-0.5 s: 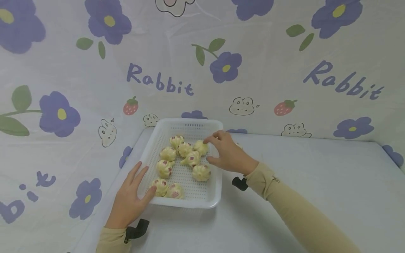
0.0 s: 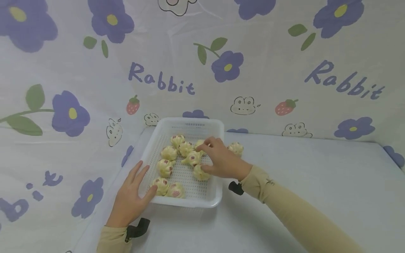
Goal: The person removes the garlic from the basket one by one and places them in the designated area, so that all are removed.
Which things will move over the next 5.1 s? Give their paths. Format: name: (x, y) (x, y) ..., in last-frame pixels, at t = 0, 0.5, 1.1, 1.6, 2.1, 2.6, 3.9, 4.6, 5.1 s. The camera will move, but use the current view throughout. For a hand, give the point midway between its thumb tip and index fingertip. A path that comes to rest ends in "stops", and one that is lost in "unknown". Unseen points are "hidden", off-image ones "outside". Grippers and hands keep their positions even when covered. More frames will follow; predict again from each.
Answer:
garlic bulb: (201, 172) (201, 172) (201, 172) (196, 174) (196, 176) (196, 176) (199, 163) (207, 152) (218, 147)
right hand: (203, 156) (198, 164) (198, 169) (199, 170) (200, 173) (201, 174) (202, 162) (209, 151) (219, 147)

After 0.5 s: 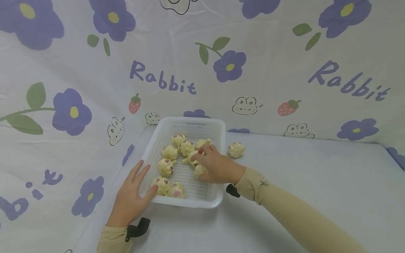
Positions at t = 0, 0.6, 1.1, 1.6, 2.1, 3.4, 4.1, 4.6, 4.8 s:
garlic bulb: (201, 171) (201, 171) (197, 174) (197, 176) (197, 176) (200, 163) (208, 153) (220, 148) (224, 146)
right hand: (199, 165) (199, 169) (200, 171) (201, 173) (202, 174) (203, 163) (210, 152) (221, 148) (225, 147)

